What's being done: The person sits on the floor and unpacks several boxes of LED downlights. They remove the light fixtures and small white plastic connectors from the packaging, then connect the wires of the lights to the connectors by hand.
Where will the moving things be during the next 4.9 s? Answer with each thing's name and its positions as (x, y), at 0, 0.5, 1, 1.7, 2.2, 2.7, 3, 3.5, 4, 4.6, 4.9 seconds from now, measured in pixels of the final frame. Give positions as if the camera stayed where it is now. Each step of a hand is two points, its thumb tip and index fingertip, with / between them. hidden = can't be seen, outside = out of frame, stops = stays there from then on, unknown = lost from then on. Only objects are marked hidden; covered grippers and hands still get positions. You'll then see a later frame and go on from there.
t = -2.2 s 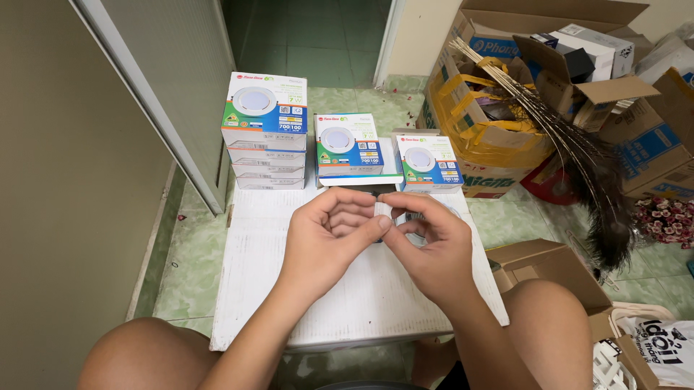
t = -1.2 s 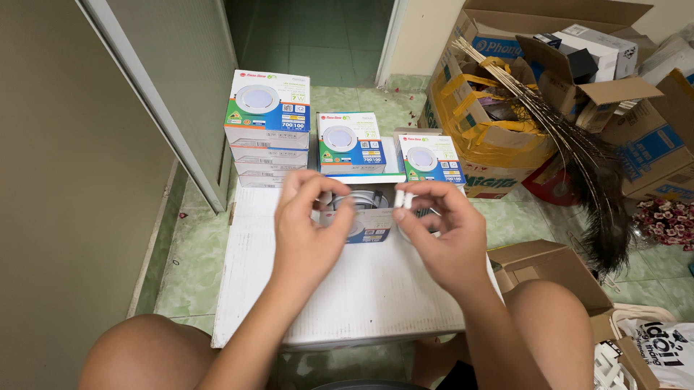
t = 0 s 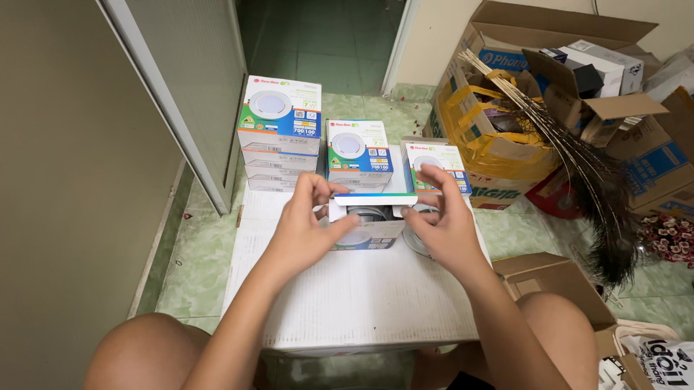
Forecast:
LED downlight retail box: (369, 225) (364, 220) (365, 218) (372, 130) (379, 135) stops
round white LED downlight with wired driver: (418, 239) (418, 239) (418, 239) (418, 239) (418, 239) (428, 244) (405, 269) (406, 267) (408, 267) (442, 253) (477, 234)
left hand: (351, 221)/(327, 200) (347, 215)/(351, 204) (342, 207)/(347, 201) (307, 190)/(311, 186) (342, 207)/(326, 185) (381, 307)/(384, 293) (378, 324)/(380, 307) (351, 293)/(353, 273) (364, 256)/(374, 239) (373, 222)/(380, 211) (392, 226)/(383, 192)
right hand: (406, 213)/(423, 170) (397, 216)/(394, 204) (400, 230)/(404, 193) (398, 125)/(405, 126) (413, 175)/(426, 163) (414, 255)/(443, 228) (396, 285)/(413, 248) (440, 284)/(424, 237) (442, 274)/(425, 257) (448, 245)/(453, 222) (471, 220)/(473, 193)

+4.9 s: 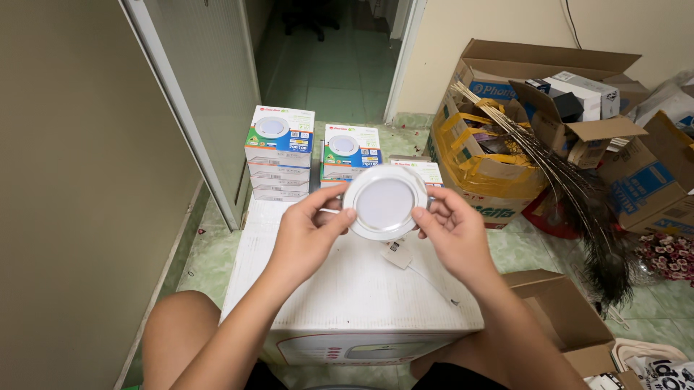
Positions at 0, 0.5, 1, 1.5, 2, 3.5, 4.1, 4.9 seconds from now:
round white LED downlight with wired driver: (385, 203) (402, 179) (401, 177) (405, 179) (405, 168) (411, 180) (422, 190) (447, 208)
left hand: (349, 214)/(345, 190) (366, 199)/(355, 168) (359, 193)/(356, 165) (363, 194)/(357, 171) (368, 203)/(366, 155) (387, 200)/(372, 176) (391, 201)/(388, 171) (429, 217)/(438, 189)
right hand: (419, 214)/(422, 193) (434, 190)/(435, 174) (436, 192)/(443, 164) (429, 195)/(441, 156) (440, 181)/(439, 158) (444, 188)/(439, 180) (428, 208)/(434, 188) (426, 211)/(426, 189)

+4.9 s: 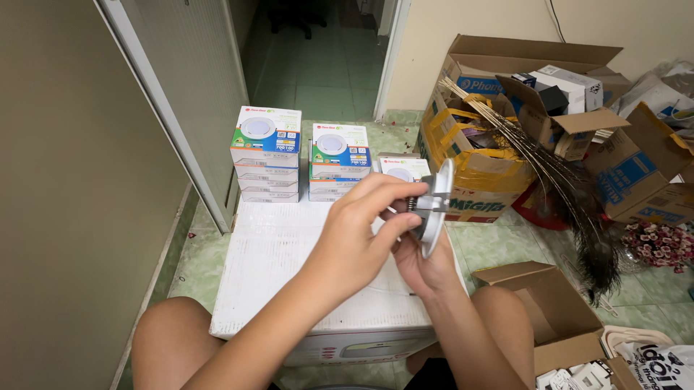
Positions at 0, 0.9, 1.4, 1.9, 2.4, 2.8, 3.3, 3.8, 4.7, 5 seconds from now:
round white LED downlight with wired driver: (433, 207) (388, 185) (349, 193) (371, 184) (387, 174) (376, 177) (373, 199) (382, 173) (378, 185) (381, 197)
left hand: (416, 216)/(425, 187) (344, 203)/(328, 158) (361, 211)/(343, 168) (341, 208)/(324, 165) (357, 187)/(337, 153) (354, 201)/(331, 170) (363, 204)/(342, 192) (370, 194)/(348, 160) (363, 194)/(339, 161) (352, 190)/(344, 184)
right hand: (415, 209)/(415, 187) (433, 184)/(429, 168) (356, 192)/(364, 171) (411, 186)/(418, 151) (407, 201)/(414, 163) (405, 195)/(403, 201) (399, 195)/(399, 209) (406, 198)/(415, 164) (413, 195)/(420, 173) (417, 197)/(410, 187)

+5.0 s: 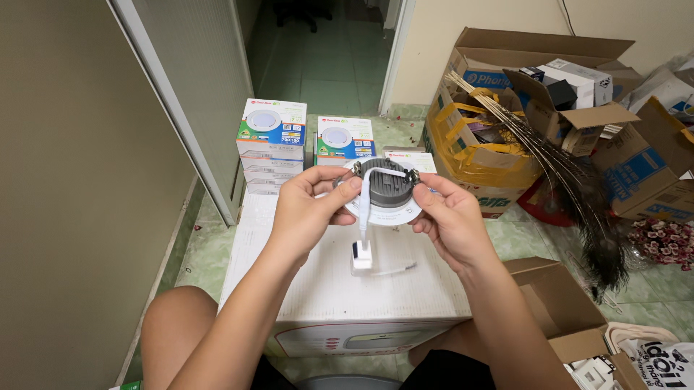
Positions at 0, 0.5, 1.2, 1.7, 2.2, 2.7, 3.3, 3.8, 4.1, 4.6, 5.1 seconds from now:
round white LED downlight with wired driver: (385, 188) (376, 205) (381, 191) (382, 188) (408, 191) (408, 193) (391, 188) (365, 188) (355, 195) (403, 180) (384, 200)
left hand: (355, 181)/(348, 175) (343, 190)/(343, 216) (355, 193)/(338, 181) (352, 200)/(350, 200) (415, 224)/(404, 209) (400, 219)/(393, 207) (356, 202)/(359, 199) (361, 198)/(372, 197) (375, 208)/(387, 198) (343, 197)/(374, 208) (398, 280)/(400, 262)
right hand: (421, 188)/(414, 180) (427, 191)/(401, 208) (415, 206)/(422, 182) (411, 211)/(407, 208) (395, 209)/(391, 215) (405, 209)/(401, 212) (426, 205)/(422, 206) (371, 222)/(389, 208) (358, 227)/(371, 214) (442, 197)/(436, 190) (403, 218)/(400, 216)

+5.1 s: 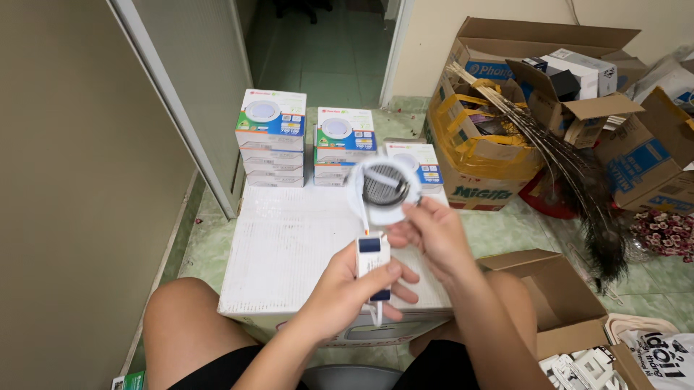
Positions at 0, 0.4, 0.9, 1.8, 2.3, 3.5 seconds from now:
round white LED downlight with wired driver: (384, 188) (338, 227) (336, 234) (343, 245) stops
left hand: (398, 267)/(400, 250) (335, 214)/(381, 220) (340, 223)/(377, 228) (363, 247)/(385, 251) (369, 254)/(385, 252) (369, 253)/(384, 255)
right hand: (404, 207)/(400, 205) (376, 261)/(375, 256) (386, 263)/(378, 255) (373, 286)/(384, 283) (387, 278)/(376, 287) (403, 270)/(367, 279)

